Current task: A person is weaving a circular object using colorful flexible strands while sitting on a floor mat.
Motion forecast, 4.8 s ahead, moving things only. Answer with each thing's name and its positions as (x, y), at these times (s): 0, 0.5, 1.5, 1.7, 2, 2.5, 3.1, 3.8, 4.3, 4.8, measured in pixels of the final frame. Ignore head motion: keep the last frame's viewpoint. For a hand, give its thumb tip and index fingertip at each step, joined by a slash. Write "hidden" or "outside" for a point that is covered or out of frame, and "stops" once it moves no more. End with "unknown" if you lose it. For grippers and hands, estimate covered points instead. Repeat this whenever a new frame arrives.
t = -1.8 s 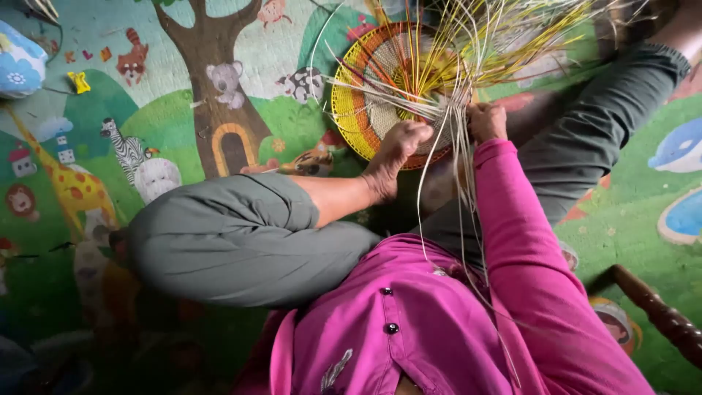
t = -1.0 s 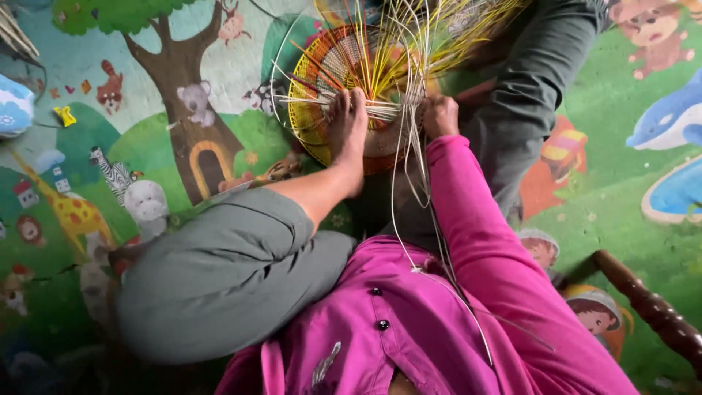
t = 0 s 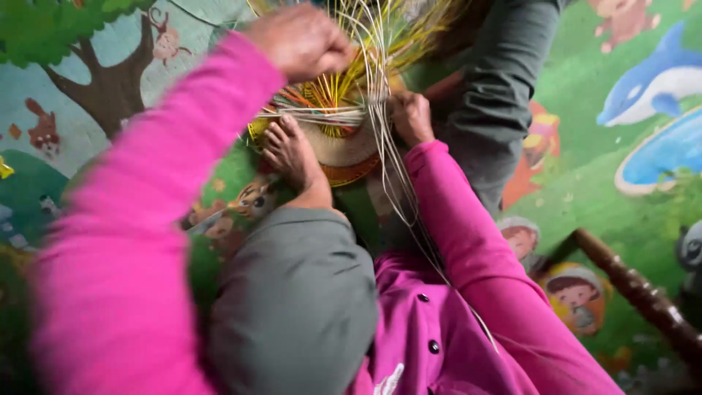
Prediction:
bunch of interwoven white strands: (376, 106) (378, 112) (377, 110) (378, 95) (360, 105) (360, 115) (362, 117) (359, 117) (356, 105) (356, 109)
left hand: (334, 67)/(339, 70) (278, 47)/(286, 50) (355, 111)/(355, 113) (357, 107)/(358, 107) (341, 114)/(340, 114) (299, 122)/(296, 124) (280, 129)/(273, 131) (288, 110)/(280, 108) (345, 109)/(343, 109) (329, 76)/(328, 80)
right hand: (393, 102)/(392, 101) (394, 104)/(395, 102) (391, 106)/(395, 108) (388, 96)/(393, 98) (372, 102)/(376, 103) (372, 106)/(377, 109) (371, 105)/(375, 107) (376, 104)/(373, 107) (366, 102)/(367, 104) (376, 102)/(369, 99)

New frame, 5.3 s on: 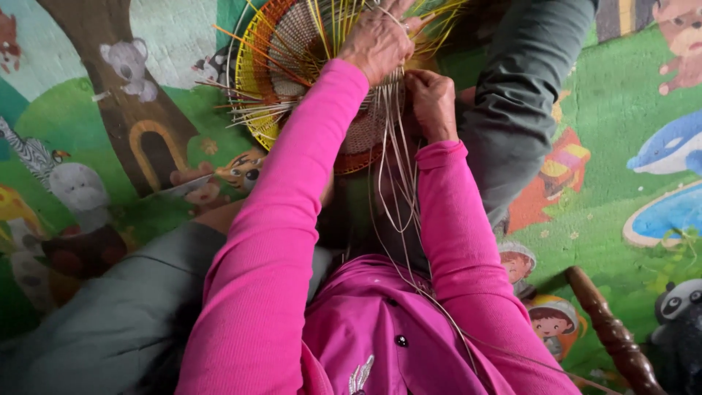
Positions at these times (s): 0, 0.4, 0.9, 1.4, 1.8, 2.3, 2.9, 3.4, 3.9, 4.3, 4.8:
bunch of interwoven white strands: (392, 86) (392, 89) (399, 93) (397, 86) (395, 88) (391, 85) (394, 88) (390, 79) (403, 59) (394, 63) (406, 73)
left hand: (391, 41)/(390, 46) (404, 44)/(400, 33) (399, 51)/(404, 40) (403, 61)/(395, 64) (400, 55)/(404, 45) (397, 74)/(391, 54) (405, 79)/(395, 83) (394, 61)/(395, 31) (402, 61)/(401, 29) (403, 68)/(401, 62) (403, 64)/(401, 61)
right hand: (411, 82)/(407, 75) (407, 83)/(408, 76) (409, 74)/(406, 67) (407, 71)/(410, 65) (420, 69)/(421, 62) (500, 33)/(510, 29) (493, 25)/(487, 31) (435, 103)/(445, 77) outside (466, 55)/(466, 59) (417, 65)/(424, 78)

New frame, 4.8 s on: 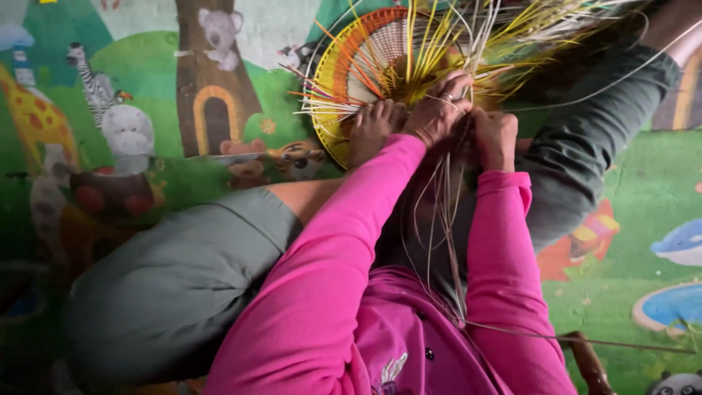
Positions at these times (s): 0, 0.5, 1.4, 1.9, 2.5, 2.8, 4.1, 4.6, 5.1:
left hand: (467, 110)/(466, 107) (467, 112)/(473, 89) (480, 96)/(480, 89) (469, 108)/(467, 107) (464, 114)/(460, 113) (460, 108)/(455, 117) (477, 115)/(465, 98) (466, 106)/(467, 106) (460, 110)/(455, 98)
right hand: (477, 115)/(479, 127) (477, 117)/(483, 132) (480, 119)/(475, 119) (487, 119)/(483, 120) (482, 112)/(473, 105) (479, 122)/(469, 127) (485, 109)/(480, 110) (483, 114)/(474, 122) (481, 110)/(473, 118)

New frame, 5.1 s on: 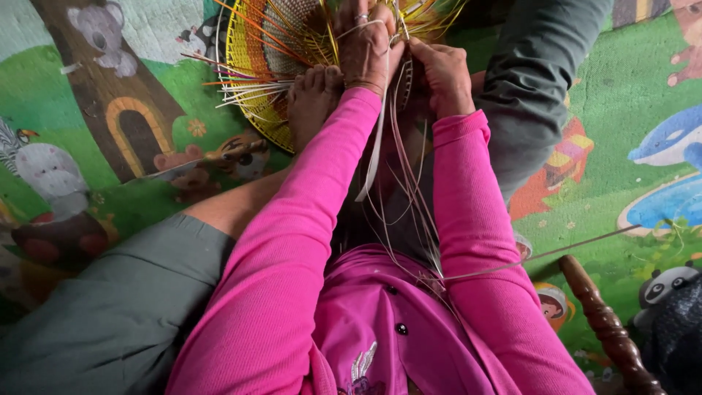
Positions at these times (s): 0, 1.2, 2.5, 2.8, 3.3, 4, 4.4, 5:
left hand: (398, 46)/(387, 33) (405, 51)/(397, 41) (421, 61)/(399, 63) (401, 48)/(393, 39) (400, 45)/(386, 37) (406, 42)/outside (412, 11)/(390, 35) (372, 69)/(366, 72)
right hand: (416, 42)/(411, 53) (414, 44)/(406, 46) (463, 36)/(462, 29) (422, 48)/(416, 56) (418, 42)/(412, 54) (425, 44)/(418, 47) (502, 25)/(495, 15) (419, 52)/(415, 59)

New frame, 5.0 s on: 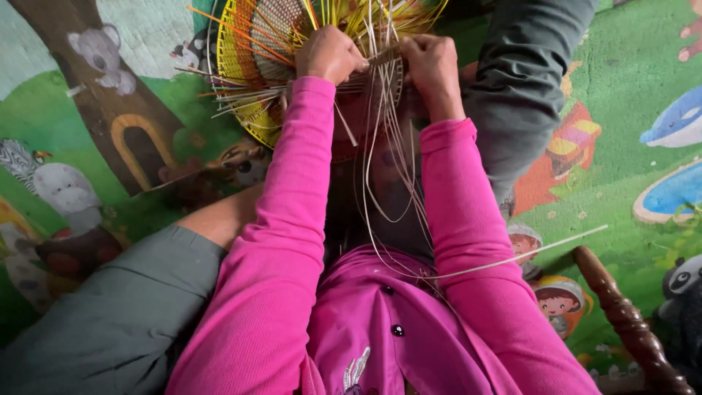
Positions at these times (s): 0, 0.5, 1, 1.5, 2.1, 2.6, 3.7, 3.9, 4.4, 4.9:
left hand: (363, 65)/(356, 69) (362, 70)/(360, 65) (351, 69)/(364, 64) (353, 22)/(360, 28) (362, 22)/(358, 29) (362, 45)/(367, 36) (375, 39)/(372, 41) (375, 40)/(374, 40) (368, 43)/(372, 38) (365, 64)/(358, 59)

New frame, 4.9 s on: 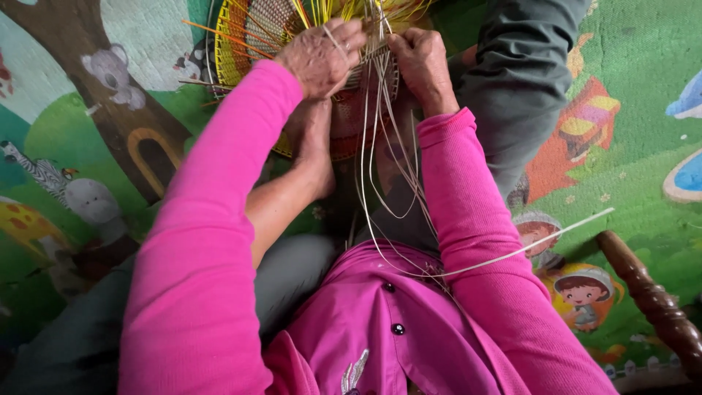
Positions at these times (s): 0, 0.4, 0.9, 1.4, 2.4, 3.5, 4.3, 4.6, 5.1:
bunch of interwoven white strands: (376, 49) (376, 49) (375, 47) (374, 52) (371, 30) (367, 34) (362, 27) (364, 30) (369, 32)
left hand: (351, 61)/(344, 56) (297, 49)/(288, 48) (274, 80)/(268, 92) (270, 78)/(260, 76) (353, 26)/(351, 40) (352, 32)/(352, 38) (352, 30)/(349, 34) (347, 25)/(345, 22) (346, 39)/(356, 31)

